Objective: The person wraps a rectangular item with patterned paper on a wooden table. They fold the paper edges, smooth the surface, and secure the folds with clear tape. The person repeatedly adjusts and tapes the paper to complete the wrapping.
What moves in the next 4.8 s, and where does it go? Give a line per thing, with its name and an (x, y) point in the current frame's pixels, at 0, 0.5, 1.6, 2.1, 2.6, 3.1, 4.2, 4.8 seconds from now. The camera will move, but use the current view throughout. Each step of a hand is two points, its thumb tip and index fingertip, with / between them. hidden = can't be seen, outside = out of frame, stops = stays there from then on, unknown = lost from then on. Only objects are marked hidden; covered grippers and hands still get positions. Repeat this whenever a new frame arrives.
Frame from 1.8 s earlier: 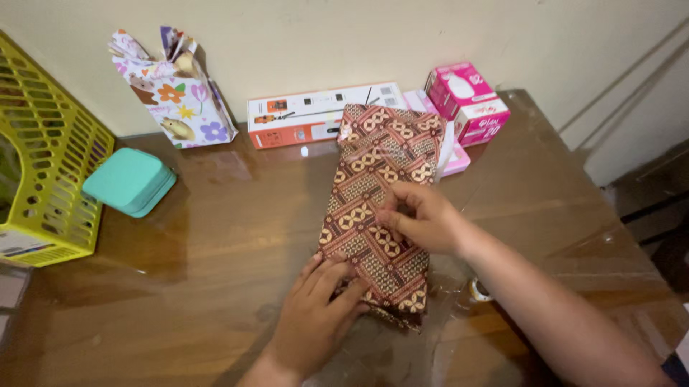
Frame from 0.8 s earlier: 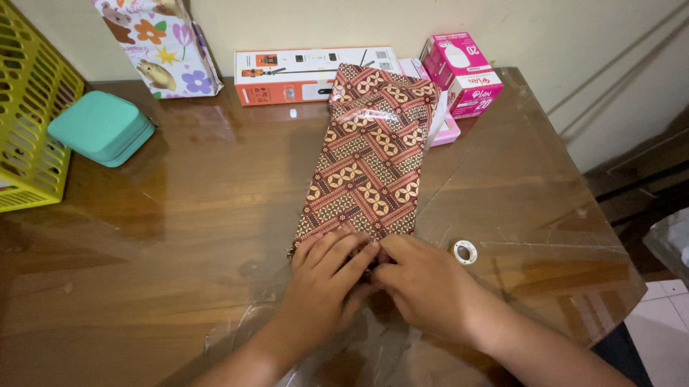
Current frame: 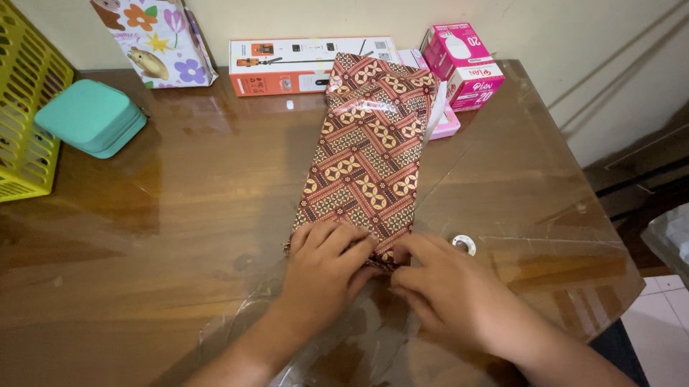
left hand: (375, 272)/(375, 242) (375, 269)/(372, 250) (390, 273)/(377, 247) (396, 271)/(375, 247) (397, 273)/(378, 246) (396, 276)/(379, 248) (485, 293)/(484, 265) (584, 192)/(592, 184)
right hand: (402, 297)/(397, 284) (403, 290)/(393, 272) (402, 279)/(389, 273) (408, 261)/(406, 256) (401, 276)/(398, 253) (396, 254)/(411, 235) (588, 211)/(594, 217) (596, 216)/(591, 223)

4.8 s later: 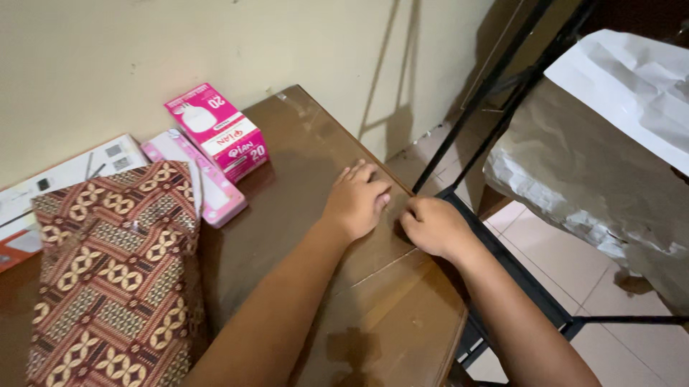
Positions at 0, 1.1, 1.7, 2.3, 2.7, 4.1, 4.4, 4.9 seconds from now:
package in brown batik-patterned paper: (116, 290) (116, 290) (116, 290) (116, 290) (116, 290) (126, 289) (128, 291) (141, 288)
small piece of clear tape: (403, 214) (401, 216) (416, 229) (394, 249) outside outside outside outside
left hand: (384, 197)/(388, 186) (391, 199)/(387, 184) (389, 200)/(386, 185) (376, 221)/(385, 220) outside outside outside outside
right hand: (403, 215)/(408, 219) (404, 220)/(408, 223) (416, 226)/(422, 234) (407, 253)/(396, 252) outside outside outside outside

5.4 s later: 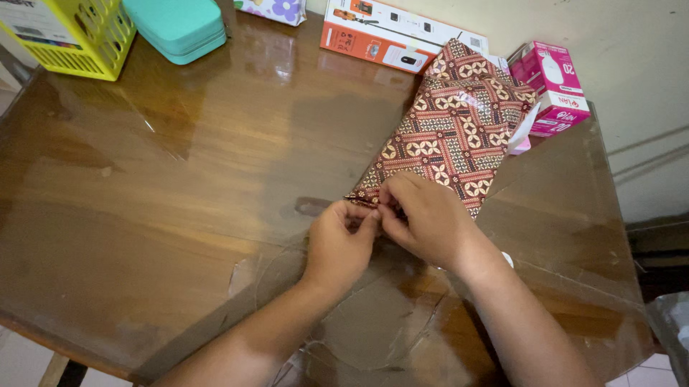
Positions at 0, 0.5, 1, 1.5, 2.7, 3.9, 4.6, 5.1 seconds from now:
package in brown batik-patterned paper: (447, 143) (452, 145) (453, 147) (463, 147) (460, 76) (462, 83) (496, 107) (509, 136)
left hand: (376, 212)/(371, 217) (382, 211)/(363, 155) (374, 210)/(367, 171) (372, 217)/(376, 157) (376, 173)/(361, 127) (526, 70)/outside (543, 36)/outside (637, 96)/outside
right hand: (383, 213)/(391, 200) (396, 207)/(392, 197) (406, 199)/(395, 187) (441, 180)/(446, 173) (436, 203)/(485, 168) (601, 68)/(605, 1) (577, 129)/(661, 14) (635, 117)/outside

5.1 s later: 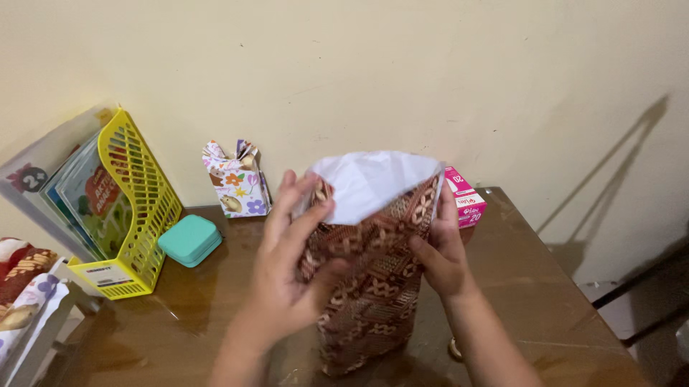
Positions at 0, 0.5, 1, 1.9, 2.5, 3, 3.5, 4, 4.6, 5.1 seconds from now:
package in brown batik-patterned paper: (371, 263) (342, 282) (352, 272) (324, 243) (323, 254) (336, 260) (345, 227) (344, 269) (346, 292) (341, 296)
left hand: (352, 255)/(327, 202) (304, 248)/(313, 243) (299, 257)/(332, 237) (249, 144)/(245, 108) (299, 219)/(231, 167) (291, 238)/(231, 194) (311, 210)/(283, 166) (332, 338)/(291, 276) outside/(303, 334) outside/(328, 363)
right hand: (410, 239)/(434, 172) (375, 284)/(372, 211) (393, 235)/(398, 172) (393, 156)/(373, 144) (347, 232)/(386, 135) (370, 223)/(396, 153) (373, 192)/(390, 138) (372, 326)/(385, 259) (415, 365)/(402, 314) (411, 373)/(383, 332)

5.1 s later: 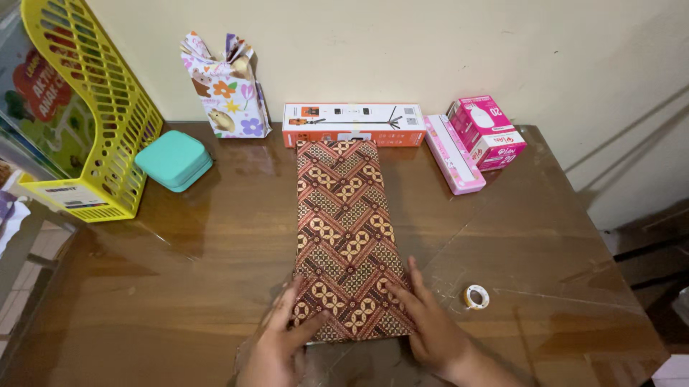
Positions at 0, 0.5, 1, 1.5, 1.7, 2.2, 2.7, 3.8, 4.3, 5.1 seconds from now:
package in brown batik-patterned paper: (344, 239) (341, 245) (341, 249) (343, 257) (347, 258) (350, 267) (344, 265) (346, 277) (343, 274) (349, 277)
left hand: (298, 332)/(327, 309) (310, 342)/(293, 297) (308, 361)/(304, 307) (314, 342)/(297, 308) (314, 334)/(308, 325) (314, 359)/(312, 332) (305, 357)/(303, 323) (296, 336)/(298, 320) (295, 317)/(298, 320) (297, 318)/(283, 319)
right hand: (415, 322)/(389, 281) (402, 352)/(404, 284) (391, 330)/(417, 268) (406, 315)/(406, 288) (405, 313)/(388, 302) (413, 319)/(395, 311) (411, 347)/(395, 313) (409, 297)/(393, 299) (403, 294)/(389, 305) (408, 303)/(403, 314)

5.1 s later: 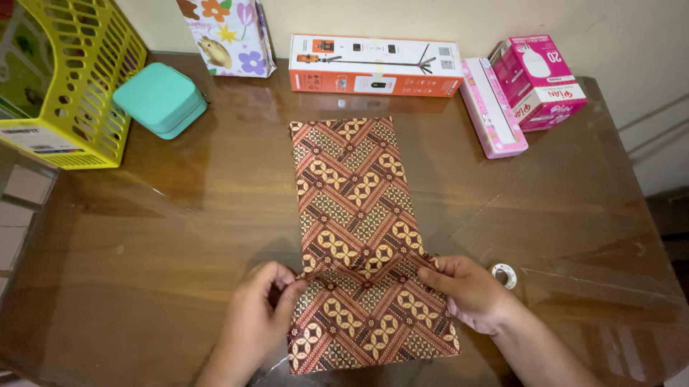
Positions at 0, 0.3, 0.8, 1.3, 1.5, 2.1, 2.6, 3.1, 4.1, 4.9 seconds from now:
package in brown batik-patterned paper: (360, 242) (357, 242) (358, 246) (361, 238) (363, 245) (417, 207) (359, 217) (320, 224) stops
left hand: (301, 285)/(285, 286) (297, 292)/(285, 283) (295, 304)/(299, 290) (311, 323)/(288, 264) (319, 325)/(287, 257) (383, 185)/(361, 158) (316, 238)/(309, 211) (301, 286)/(243, 238) (274, 355)/(258, 327) (266, 382)/(275, 357)
right hand: (423, 273)/(416, 283) (427, 269)/(419, 282) (426, 276)/(412, 289) (426, 301)/(413, 281) (422, 320)/(408, 304) (473, 245)/(445, 228) (317, 301)/(329, 277) (397, 367)/(391, 348) (333, 372)/(313, 319) (408, 362)/(366, 329)

